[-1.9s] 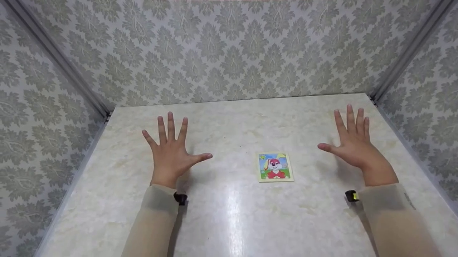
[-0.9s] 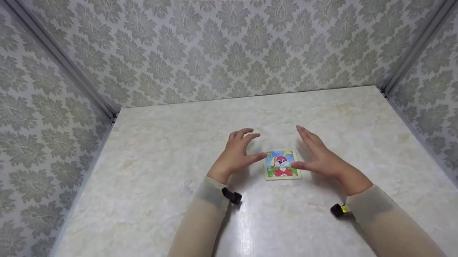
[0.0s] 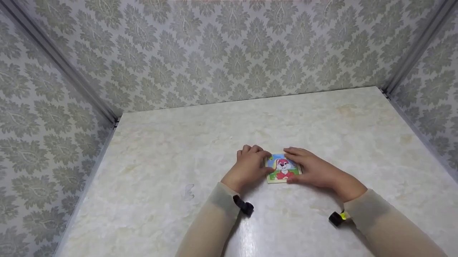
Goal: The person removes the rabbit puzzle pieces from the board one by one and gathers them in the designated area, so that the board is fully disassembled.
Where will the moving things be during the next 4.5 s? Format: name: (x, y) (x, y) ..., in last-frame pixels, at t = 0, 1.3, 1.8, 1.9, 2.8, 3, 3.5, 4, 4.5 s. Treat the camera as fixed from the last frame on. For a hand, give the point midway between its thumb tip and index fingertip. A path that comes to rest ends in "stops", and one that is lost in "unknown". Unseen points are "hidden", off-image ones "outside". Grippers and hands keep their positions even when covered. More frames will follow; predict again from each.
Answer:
blue puzzle piece with green-yellow logo: (273, 158) (272, 158) (248, 153) (241, 153) (208, 153) stops
left hand: (269, 161) (269, 158) (245, 153) (238, 151) (204, 151) (205, 152) (217, 145) (264, 155) (272, 160)

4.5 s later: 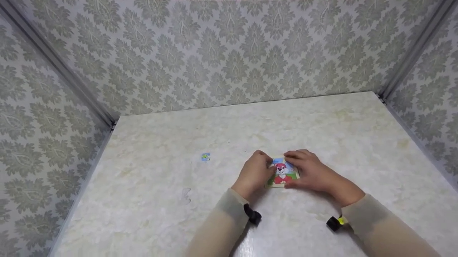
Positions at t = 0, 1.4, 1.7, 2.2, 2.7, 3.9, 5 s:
blue puzzle piece with red edge: (279, 162) (276, 159) (267, 155) (232, 154) (228, 155) hidden (227, 156)
left hand: (269, 164) (268, 160) (258, 156) (224, 152) (219, 154) (245, 149) (280, 164)

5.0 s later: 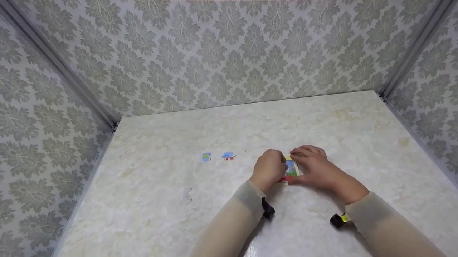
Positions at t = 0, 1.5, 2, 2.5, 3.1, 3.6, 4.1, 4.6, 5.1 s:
blue puzzle piece with yellow sun: (289, 161) (246, 154) stops
left hand: (281, 163) (240, 155) (240, 152) (256, 156) (265, 167) (265, 170) (266, 169) stops

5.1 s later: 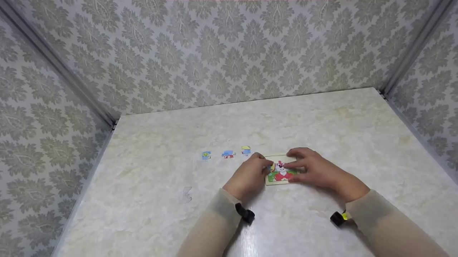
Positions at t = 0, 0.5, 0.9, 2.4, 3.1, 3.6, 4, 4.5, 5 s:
puzzle piece with yellow rabbit ear: (271, 168) (271, 168) (271, 168) (207, 173) stops
left hand: (268, 166) (267, 166) (267, 165) (201, 171) (203, 171) (220, 161) (246, 156) (272, 155) (277, 162)

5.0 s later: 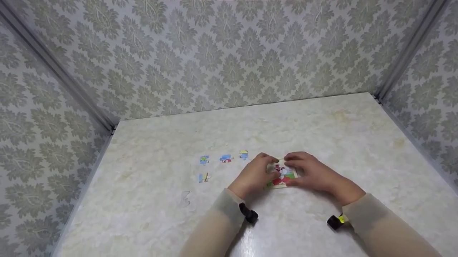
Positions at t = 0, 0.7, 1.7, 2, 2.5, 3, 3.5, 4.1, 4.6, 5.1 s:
puzzle piece with rabbit face: (279, 170) (279, 170) (278, 170) (277, 170) (258, 164) (230, 173) (225, 174) stops
left hand: (275, 166) (275, 169) (274, 171) (273, 170) (253, 163) (224, 171) (219, 172) (243, 165) (276, 166) (280, 171)

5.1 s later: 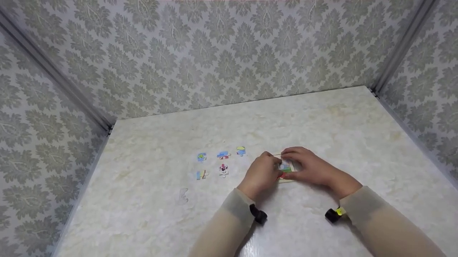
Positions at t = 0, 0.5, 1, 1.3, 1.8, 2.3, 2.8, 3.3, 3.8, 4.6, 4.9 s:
pale blue and green puzzle piece: (286, 167) (285, 165) (283, 165) (275, 162) (247, 164) (243, 168) (244, 168) hidden hidden hidden hidden
left hand: (278, 166) (278, 166) (276, 165) (268, 160) (241, 163) (237, 169) (240, 166) (265, 169) (264, 175) stops

